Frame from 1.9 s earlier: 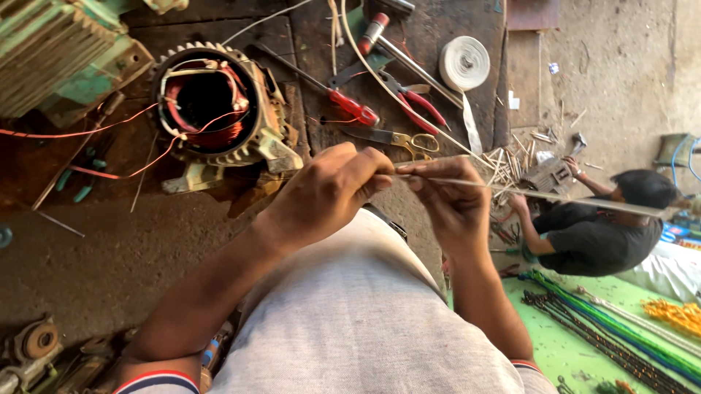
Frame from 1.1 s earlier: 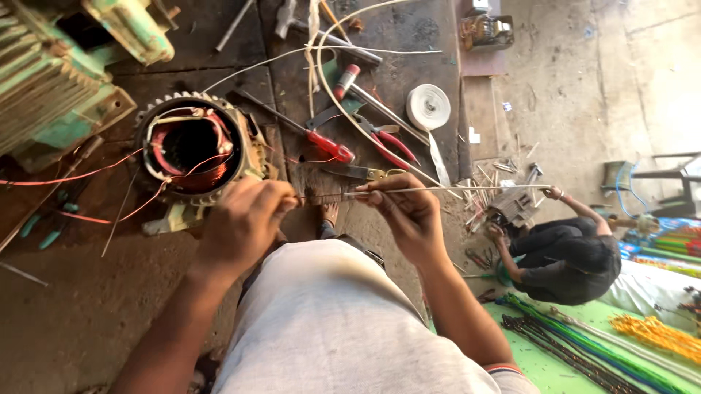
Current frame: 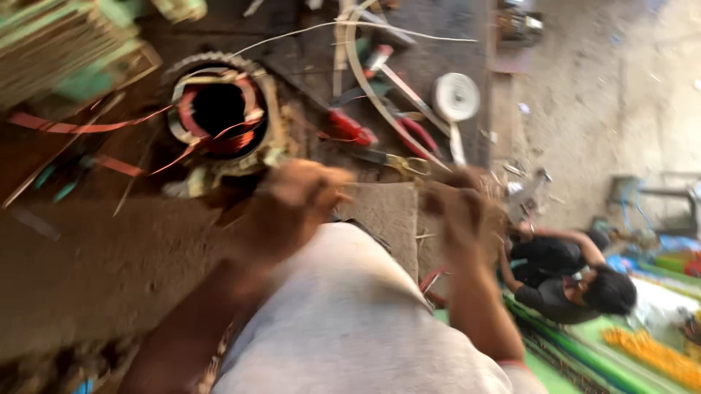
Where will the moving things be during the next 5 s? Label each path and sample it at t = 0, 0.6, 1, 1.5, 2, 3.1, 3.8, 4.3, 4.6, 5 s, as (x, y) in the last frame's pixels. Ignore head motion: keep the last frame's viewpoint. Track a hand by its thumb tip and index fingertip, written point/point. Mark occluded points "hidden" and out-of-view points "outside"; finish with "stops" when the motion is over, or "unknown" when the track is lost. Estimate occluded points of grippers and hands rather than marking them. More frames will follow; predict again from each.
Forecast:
short cream insulation sleeve: (378, 184) (257, 186) (187, 158) (187, 220) (248, 191) stops
pair of thin copper lead wires: (359, 203) (398, 241) (420, 240) (346, 277) (279, 312) stops
left hand: (350, 200)/(347, 179) (308, 191)/(303, 187) (274, 203)/(268, 198) (185, 228)/(168, 230) (261, 239)/(251, 239) (157, 197)/(151, 202) (175, 209)/(168, 209) (213, 238)/(208, 229) (207, 226)/(200, 227) (207, 231)/(203, 233)
right hand: (437, 184)/(437, 179) (500, 251)/(518, 223) (472, 240)/(488, 214) (406, 166)/(409, 159) (434, 52)/(434, 49) (429, 126)/(430, 120) (400, 170)/(403, 162) (351, 292)/(356, 291) (333, 313)/(338, 313) (428, 247)/(403, 232)

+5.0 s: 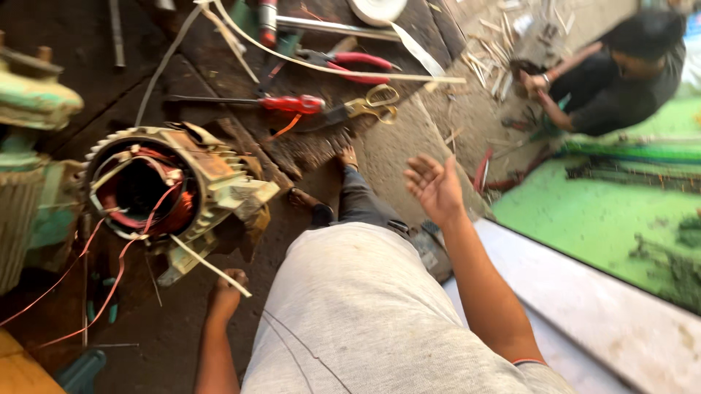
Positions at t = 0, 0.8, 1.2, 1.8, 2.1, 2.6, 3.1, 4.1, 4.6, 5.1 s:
short cream insulation sleeve: (210, 266) (210, 266) (210, 266) (210, 266) (210, 266) (210, 266) (210, 266) (175, 278) (223, 216) (250, 200)
long cream sleeving tube: (301, 65) (301, 65) (301, 65) (301, 65) (301, 65) (291, 25) outside (123, 144) (141, 132) (299, 87)
left hand: (248, 265)/(247, 267) (280, 268)/(278, 268) (291, 256)/(287, 257) (347, 262)/(340, 260) (325, 258)/(322, 259) (278, 232)/(274, 233) (236, 259)/(221, 257) (212, 248)/(187, 232) (240, 204)/(224, 183) (256, 201)/(251, 186)
right hand: (453, 157)/(420, 158) (427, 189)/(436, 184) (392, 109)/(392, 113) (407, 125)/(412, 121) (427, 102)/(430, 93) (424, 71)/(421, 56) (407, 63)/(389, 55) (234, 206)/(213, 198) (290, 180)/(270, 165) (327, 158)/(315, 155)

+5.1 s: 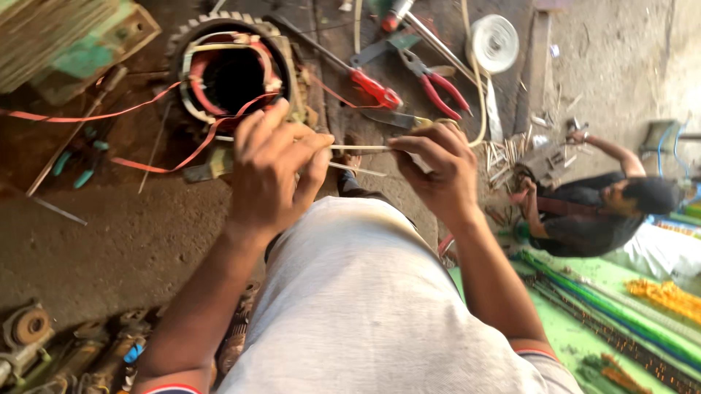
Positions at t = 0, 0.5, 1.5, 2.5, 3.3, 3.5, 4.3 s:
brass-handled scissors: (407, 120) (407, 120) (447, 186) hidden (435, 65) stops
short cream insulation sleeve: (353, 169) (353, 169) (353, 169) (353, 169) (403, 136) (447, 128) (468, 129)
long cream sleeving tube: (479, 82) (496, 66) (469, 49) (426, 0) stops
short cream insulation sleeve: hidden hidden hidden (610, 87) (673, 83) outside outside
left hand: (322, 153)/(326, 139) (423, 138)/(426, 126) (451, 28)/(452, 29) (506, 84)/(501, 91) (511, 156)/(505, 142) (560, 139)/(569, 120) (581, 137)/(586, 120)
right hand: (397, 153)/(394, 145) (431, 139)/(436, 122) (457, 194)/(453, 193) (487, 98)/(466, 87) (633, 113)/(624, 101) (666, 119)/(678, 101) outside

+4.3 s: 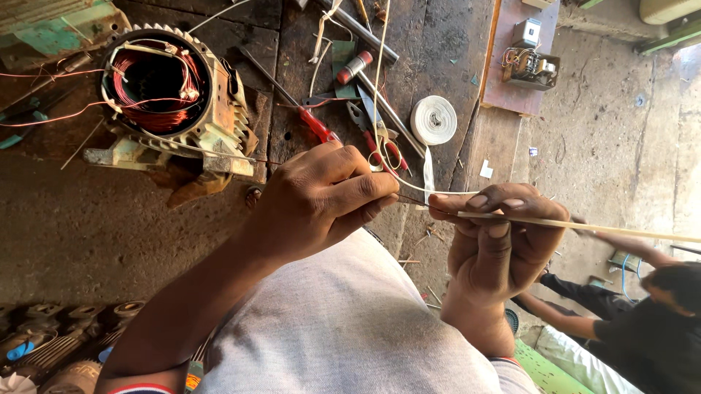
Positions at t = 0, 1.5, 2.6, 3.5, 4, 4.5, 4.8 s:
short cream insulation sleeve: (575, 225) (345, 162) (144, 200) (150, 185) (177, 162) stops
long thin white sleeving: hidden hidden hidden hidden (295, 92) (306, 61) (307, 82)
pair of thin copper lead wires: (412, 200) hidden hidden hidden (195, 247) stops
left hand: (393, 202)/(394, 186) (188, 148)/(179, 138) outside/(210, 384) (159, 390)/(170, 383) (127, 204)/(117, 197) (210, 196)/(207, 184) (182, 207)/(182, 198)
right hand: (502, 221)/(511, 202) (277, 156)/(277, 155) (154, 223)/(142, 215) (128, 177)/(123, 140) (329, 138)/(333, 135) (402, 47)/(411, 35) (408, 27)/(403, 15)

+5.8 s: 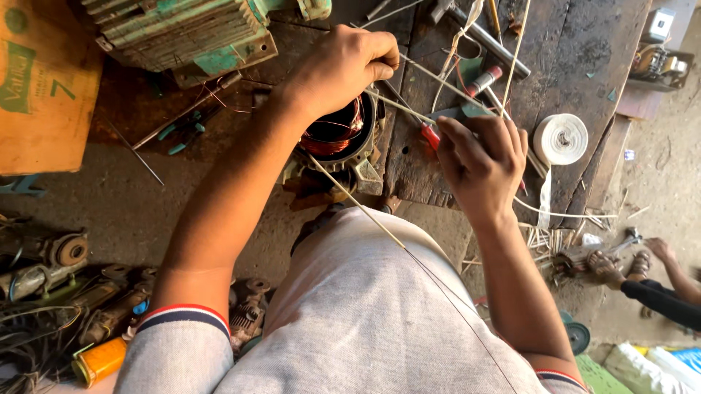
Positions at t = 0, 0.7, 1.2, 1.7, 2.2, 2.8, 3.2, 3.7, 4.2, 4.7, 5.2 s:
brass-handled scissors: (494, 150) (494, 150) (494, 150) (494, 150) (503, 151) (509, 177) (507, 181) (527, 150) (527, 156) stops
long thin white sleeving: (449, 85) (432, 77) (429, 70) (481, 93) (527, 100) (524, 76) (438, 69) stops
short cream insulation sleeve: hidden hidden hidden hidden hidden hidden (422, 168) (503, 155) (611, 139) (487, 141) (425, 88)
left hand: (394, 72)/(391, 62) (393, 110)/(395, 99) (410, 113)/(412, 105) (469, 154)/(468, 152) (490, 157)/(489, 156) (510, 129)/(502, 124) (505, 147)/(494, 142) (560, 203)/(561, 195) (419, 101)/(417, 62) (452, 108)/(450, 115) (484, 170)/(491, 156)
right hand: (443, 136)/(443, 122) (470, 128)/(472, 120) (459, 136)/(464, 129) (480, 165)/(493, 157) (500, 171)/(511, 170) (499, 200)/(497, 186) (500, 207)/(497, 205) (546, 169)/(550, 157) (568, 196)/(547, 196) (468, 187)/(466, 174) (422, 144)/(427, 131)

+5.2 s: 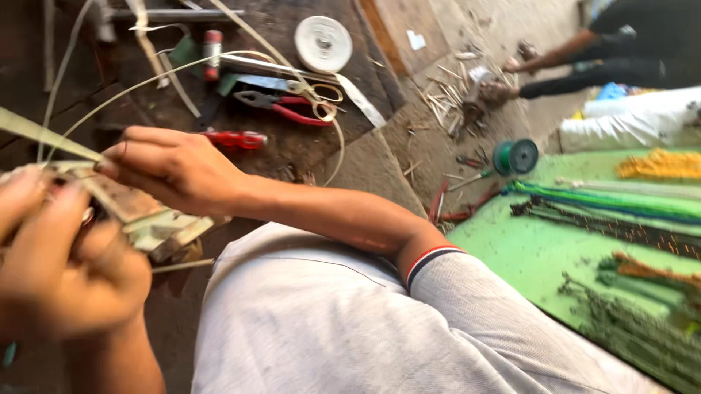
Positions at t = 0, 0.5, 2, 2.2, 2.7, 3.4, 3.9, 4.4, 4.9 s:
short cream insulation sleeve: (49, 137) hidden (462, 128) (449, 78) (204, 100) (128, 120) (79, 133) (7, 109) (34, 114)
left hand: (102, 195)/(81, 182) (212, 160)/(203, 157) (313, 196)/(288, 145) (257, 162)/(245, 145) (170, 128)/(152, 120) (168, 121)/(174, 115) (64, 144)/(56, 146) (28, 126)/(1, 124) outside
right hand: (124, 180)/(117, 166) (489, 122)/(471, 99) (350, 151)/(356, 140) (343, 126)/(344, 111) (235, 100)/(231, 89) (288, 38)/(271, 60) (303, 17)/(284, 32) (251, 33)/(250, 22) (247, 28)/(212, 2)

